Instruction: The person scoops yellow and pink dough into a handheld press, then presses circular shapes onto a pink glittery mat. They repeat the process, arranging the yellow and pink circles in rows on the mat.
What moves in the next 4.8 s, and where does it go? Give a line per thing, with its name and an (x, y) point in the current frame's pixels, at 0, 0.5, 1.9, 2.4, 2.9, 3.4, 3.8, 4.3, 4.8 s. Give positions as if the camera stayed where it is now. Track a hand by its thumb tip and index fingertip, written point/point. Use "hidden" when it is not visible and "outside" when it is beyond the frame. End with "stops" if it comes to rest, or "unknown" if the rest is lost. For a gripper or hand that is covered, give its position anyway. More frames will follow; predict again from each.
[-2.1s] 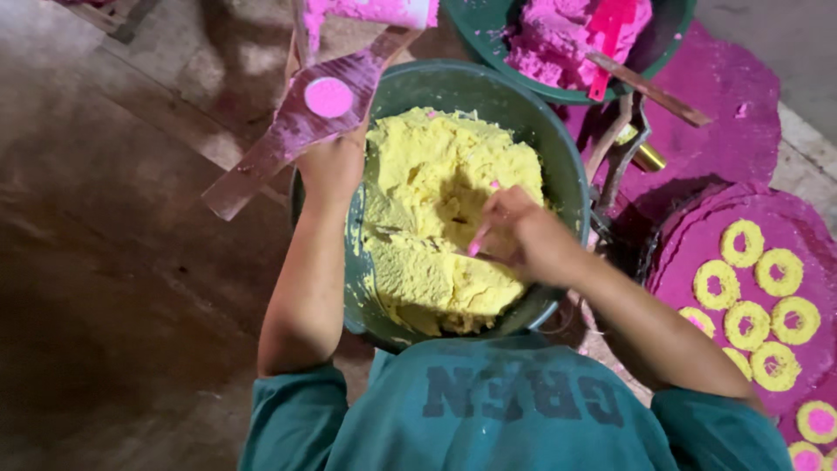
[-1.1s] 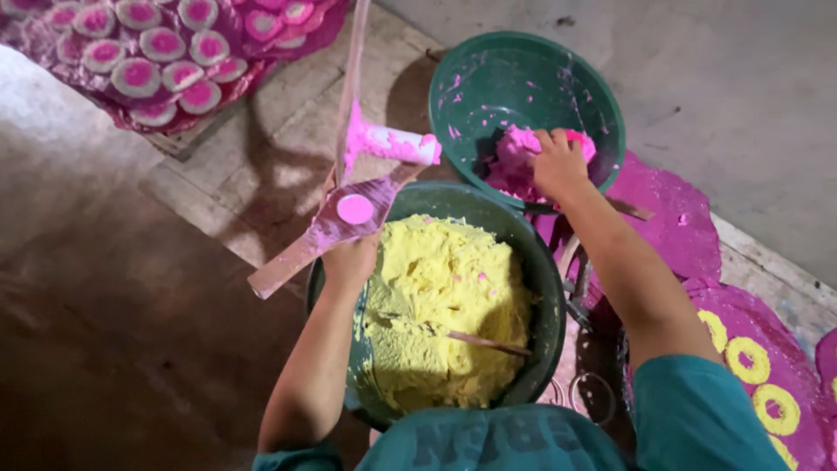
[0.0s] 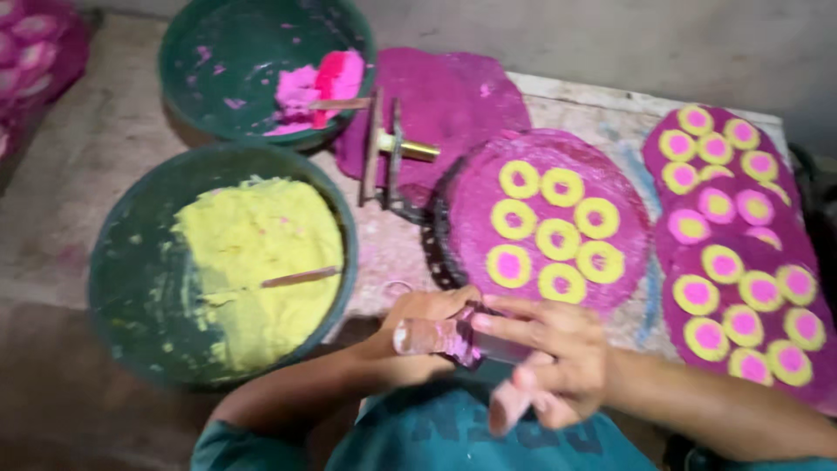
wooden dough press with pink dough: (473, 343) (599, 268) (575, 241) (548, 230) (542, 234) (593, 245) (592, 236) (577, 210) (553, 201)
left hand: (471, 352)/(478, 313) (555, 280)/(550, 242) (499, 169)/(522, 156) (470, 159)/(486, 161) (470, 159)/(489, 160) (524, 167)/(540, 171) (529, 158)/(544, 164) (509, 137)/(522, 143) (489, 119)/(517, 126)
right hand: (538, 382)/(513, 357) (669, 358)/(603, 323) (648, 268)/(619, 293) (595, 257)/(578, 289) (585, 257)/(560, 293) (634, 275)/(614, 307) (637, 265)/(612, 290) (614, 234)/(604, 257) (587, 236)/(577, 247)

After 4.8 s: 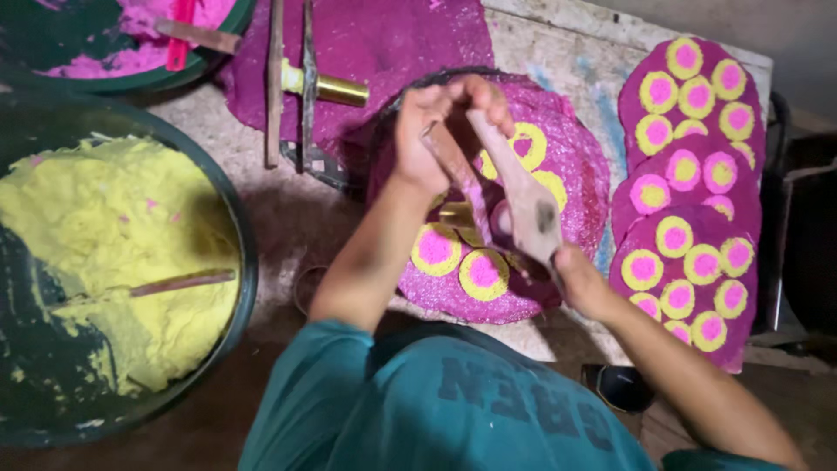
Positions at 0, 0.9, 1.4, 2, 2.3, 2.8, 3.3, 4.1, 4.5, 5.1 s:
wooden dough press with pink dough: (513, 216) (561, 211) (521, 236) (518, 248) (569, 231) (573, 221) (603, 202) (558, 163) (551, 159) (451, 8)
left hand: (432, 91)/(474, 109) (430, 139)/(412, 91) (424, 140)/(451, 164) (436, 140)/(467, 159) (495, 138)/(513, 149) (523, 127)/(538, 144) (552, 93)/(566, 115) (497, 47)/(510, 68) (482, 52)/(498, 76) (283, 179)/(322, 175)
right hand: (548, 260)/(534, 255) (622, 278)/(552, 254) (560, 266)/(553, 299) (575, 283)/(535, 309) (613, 264)/(597, 301) (611, 257)/(602, 282) (643, 231)/(631, 261) (605, 189)/(588, 227) (589, 179)/(582, 222) (489, 68)/(476, 104)

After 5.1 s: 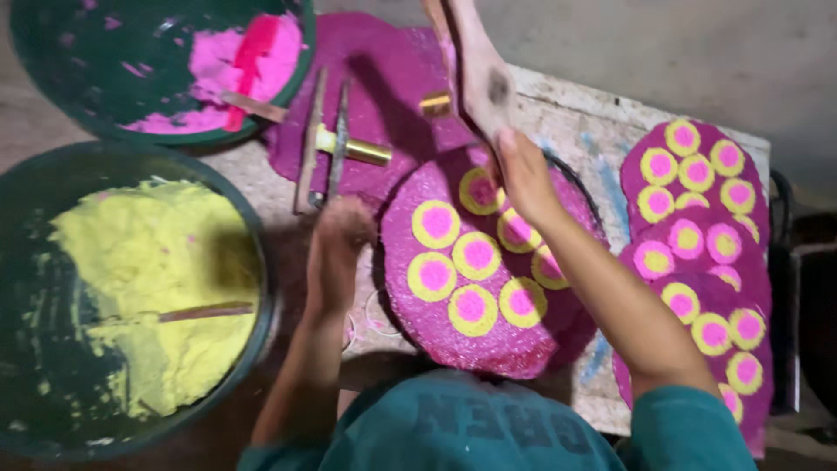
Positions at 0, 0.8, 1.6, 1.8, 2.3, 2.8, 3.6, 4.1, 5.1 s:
wooden dough press with pink dough: (473, 89) (393, 113) stops
wooden dough press with yellow dough: (331, 143) (331, 143) (331, 143) (331, 143) (331, 143) (331, 143) (331, 143) (331, 143) (383, 173)
round pink mat with eight dough circles: (488, 259) (488, 259) (487, 279) (487, 279) (620, 320) (667, 335) (646, 342) stops
thin white ring mold: (337, 330) (337, 330) (337, 330) (337, 330) (337, 330) (337, 330) (337, 330) (337, 330) (388, 320)
left hand: (330, 221)/(361, 219) (377, 278)/(372, 249) (405, 248)/(414, 231) (405, 248)/(412, 229) (576, 263)/(591, 238) (643, 277)/(657, 264) (486, 306)/(473, 305) (317, 341)/(308, 312) (359, 317)/(354, 310)
right hand: (506, 136)/(494, 165) (488, 199)/(497, 176) (568, 312)/(579, 316) (579, 303)/(585, 306) (745, 353)/(746, 352) (757, 420)/(754, 419) (616, 344)/(620, 335) (348, 189)/(361, 170) (406, 219)/(397, 224)

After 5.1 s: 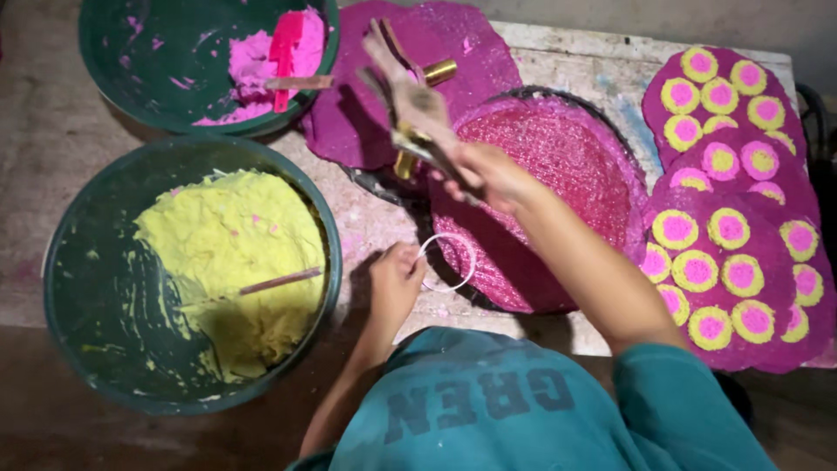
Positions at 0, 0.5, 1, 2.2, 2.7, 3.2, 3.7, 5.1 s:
wooden dough press with yellow dough: (418, 128) (535, 194) (499, 184) (502, 190) (604, 140) (649, 168) (684, 171) (165, 196)
thin white ring mold: (447, 262) (486, 216) (486, 216) (486, 216) (491, 211) (489, 211) (548, 139) hidden
left hand: (422, 259)/(416, 253) (438, 147)/(482, 132) (400, 130)/(429, 140) (415, 139)/(439, 151) (498, 201)/(496, 176) (504, 237)/(482, 171) (574, 190)/(555, 106) outside
right hand: (452, 156)/(443, 164) (612, 207)/(570, 234) (551, 176)/(568, 217) (551, 179)/(564, 200) (659, 166)/(615, 182) (692, 206)/(640, 206) (713, 213)/(647, 226) (189, 219)/(238, 215)

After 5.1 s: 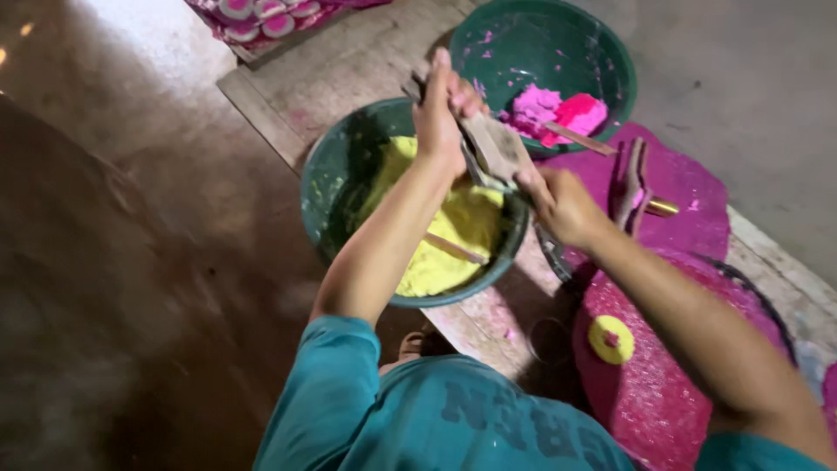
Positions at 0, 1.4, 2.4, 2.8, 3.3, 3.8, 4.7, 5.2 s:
wooden dough press with yellow dough: (489, 148) (386, 297) (416, 233) (412, 242) (399, 242) (287, 193) (344, 152) (345, 149)
wooden spatula stick with yellow dough: (447, 246) (447, 246) hidden hidden hidden (419, 233) (431, 219) (446, 218)
left hand: (440, 59)/(445, 98) (398, 300)/(443, 281) (404, 273)/(414, 271) (399, 282)/(405, 276) (390, 283)/(396, 278) (316, 199)/(281, 167) (354, 169)/(317, 116) (342, 155)/(308, 111)
right hand: (520, 175)/(532, 195) (446, 307)/(463, 270) (507, 211)/(496, 172) (504, 241)/(474, 236) (500, 231)/(459, 222) (407, 237)/(413, 221) (426, 217)/(421, 220) (448, 220)/(437, 224)

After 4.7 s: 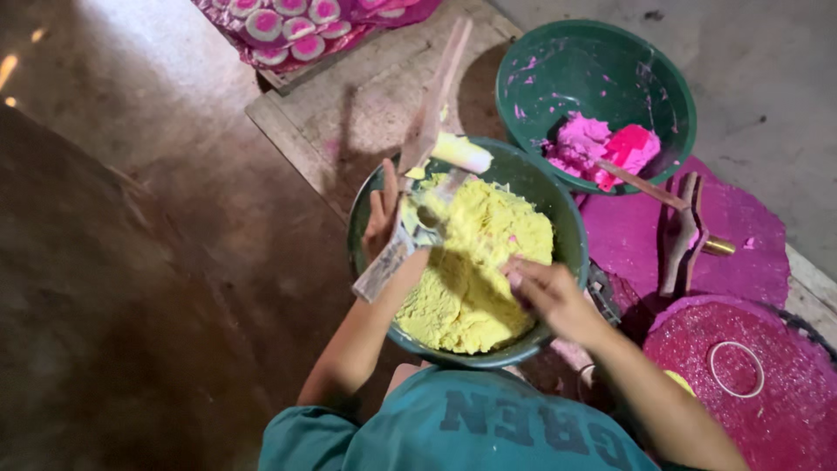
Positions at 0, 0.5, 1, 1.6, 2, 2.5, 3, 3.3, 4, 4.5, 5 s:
wooden dough press with yellow dough: (421, 203) (424, 200) (452, 240) (381, 193) (397, 204) (411, 205) (423, 205) (369, 186) (416, 186) (423, 187) (436, 212)
wooden spatula stick with yellow dough: (487, 255) (502, 254) (485, 257) (487, 253) (438, 219) (439, 203) (450, 193) (491, 237) (459, 242) (462, 247) (490, 247)
left hand: (431, 219)/(396, 166) (419, 206)/(390, 163) (448, 251)/(445, 196) (407, 215)/(394, 184) (419, 229)/(401, 196) (434, 227)/(410, 187) (441, 236)/(435, 215) (400, 213)/(392, 192) (415, 215)/(406, 175) (429, 225)/(383, 153) (429, 227)/(410, 160)
right hand: (507, 273)/(497, 273) (527, 275)/(512, 276) (504, 274)/(499, 261) (516, 287)/(505, 255) (489, 282)/(462, 236) (477, 256)/(476, 240) (487, 247)/(477, 255) (516, 278)/(505, 275) (495, 279)/(485, 253) (491, 287)/(482, 257) (532, 267)/(513, 251)

